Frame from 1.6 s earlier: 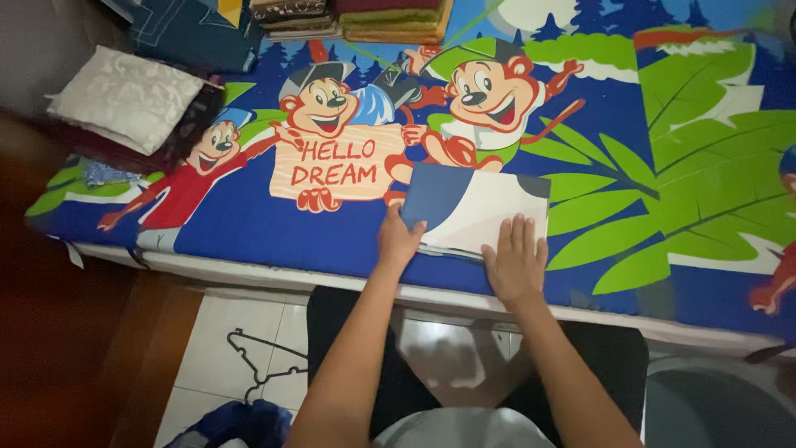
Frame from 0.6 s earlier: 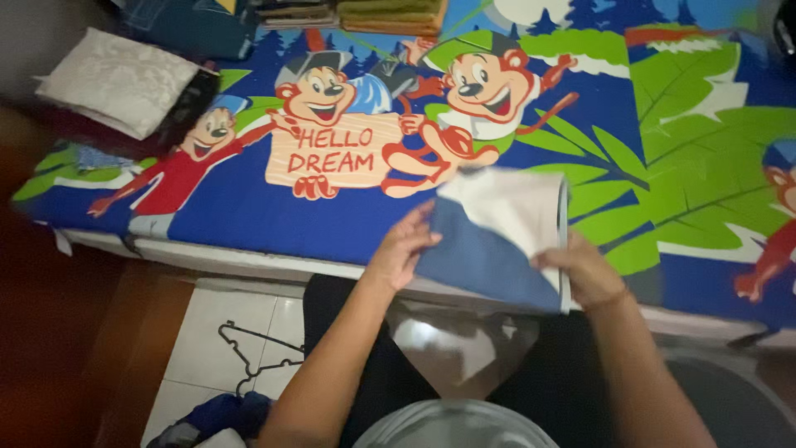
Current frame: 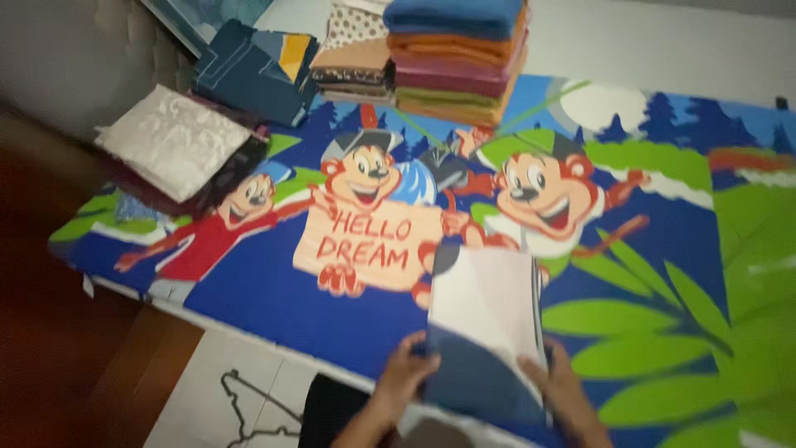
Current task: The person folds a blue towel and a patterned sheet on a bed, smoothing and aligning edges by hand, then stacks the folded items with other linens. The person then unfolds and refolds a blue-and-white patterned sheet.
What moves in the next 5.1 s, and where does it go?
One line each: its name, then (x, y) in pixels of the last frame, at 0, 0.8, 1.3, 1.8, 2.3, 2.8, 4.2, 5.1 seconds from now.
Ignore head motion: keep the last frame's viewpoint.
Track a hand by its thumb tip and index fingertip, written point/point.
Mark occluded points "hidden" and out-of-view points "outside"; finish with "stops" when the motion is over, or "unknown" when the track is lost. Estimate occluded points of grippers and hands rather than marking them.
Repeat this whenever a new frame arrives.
folded blue, white and pink cloth: (485, 330) (397, 293) outside (357, 19) (341, 11) stops
folded yellow, grey and teal cloth: (287, 52) (287, 52) (287, 52) (287, 52) (297, 52) (259, 54) hidden hidden
left hand: (436, 361)/(427, 338) (377, 345)/(384, 317) (309, 64)/(301, 36) (339, 83)/(337, 85) (321, 96)/(306, 92) (258, 83)/(255, 80) (283, 259)/(278, 250) outside
right hand: (523, 360)/(539, 343) (445, 348)/(456, 318) (385, 52)/(403, 15) (401, 86)/(409, 57) (365, 190)/(367, 171) (364, 201)/(366, 184) (270, 237)/(258, 213) outside/(376, 412)

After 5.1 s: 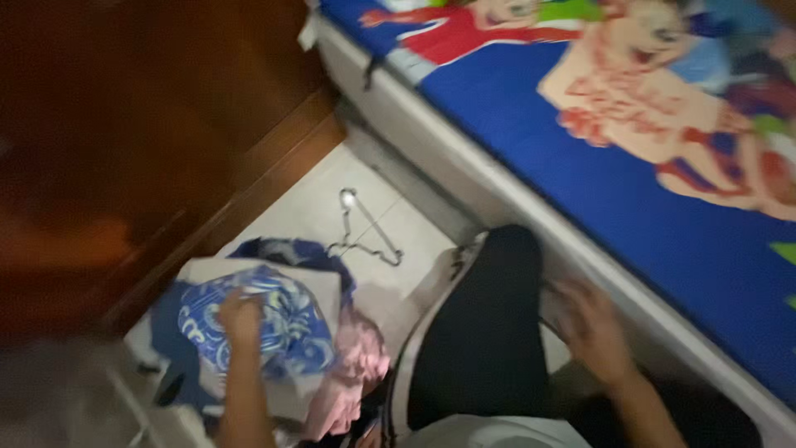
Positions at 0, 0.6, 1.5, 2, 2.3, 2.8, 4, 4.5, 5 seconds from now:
blue-and-white floral patterned sheet: (261, 324) outside outside outside outside outside hidden outside outside
left hand: (262, 295)/(252, 290) (719, 319)/(698, 314) (724, 325)/(730, 318) outside/(703, 410) outside outside outside outside (702, 262)/(707, 222)
right hand: (559, 319)/(559, 283) outside outside outside outside outside outside unknown

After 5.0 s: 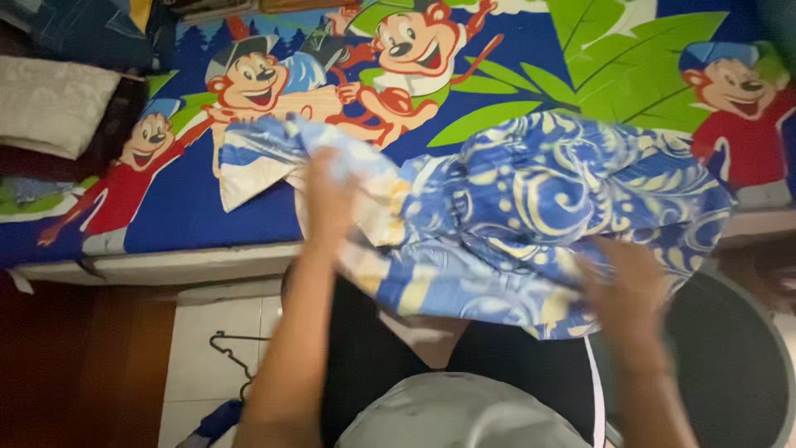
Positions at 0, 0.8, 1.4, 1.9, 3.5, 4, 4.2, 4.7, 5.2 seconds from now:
blue-and-white floral patterned sheet: (498, 224) (464, 212) (453, 213) (431, 189) (496, 167) (480, 180) (449, 146) (448, 165) (488, 163)
left hand: (362, 178)/(336, 153) (245, 160)/(244, 147) (312, 170)/(317, 163) (248, 156)/(201, 144) (208, 99)/(203, 89) (306, 188)/(315, 176) (166, 103)/(177, 100) (256, 183)/(217, 184) (318, 210)/(312, 202)

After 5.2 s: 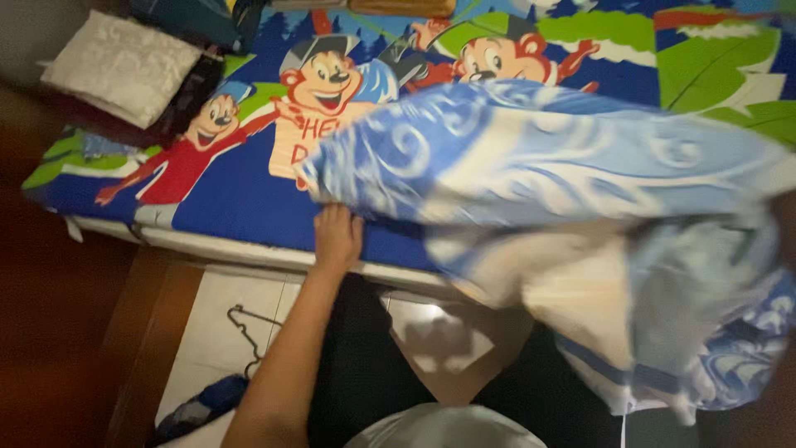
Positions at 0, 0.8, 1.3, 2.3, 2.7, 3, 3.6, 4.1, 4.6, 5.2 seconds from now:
blue-and-white floral patterned sheet: (572, 218) (520, 256) (502, 257) (525, 265) (550, 258) (563, 244) (590, 268) (613, 261) (603, 246) (574, 230)
left hand: (371, 218)/(365, 208) (320, 139)/(283, 122) (421, 259)/(405, 228) (428, 238)/(430, 231) (342, 195)/(346, 185) (281, 100)/(291, 111) (490, 258)/(485, 245) (539, 250)/(541, 235) (552, 277)/(567, 251) (528, 243)/(550, 228)
right hand: (698, 202)/(706, 199) (693, 257)/(708, 258) (409, 311)/(428, 263) (543, 285)/(546, 268) (694, 275)/(710, 267) (644, 279)/(656, 268) (666, 295)/(640, 291) (638, 311)/(633, 288) (624, 279)/(603, 270) (555, 275)/(551, 258)

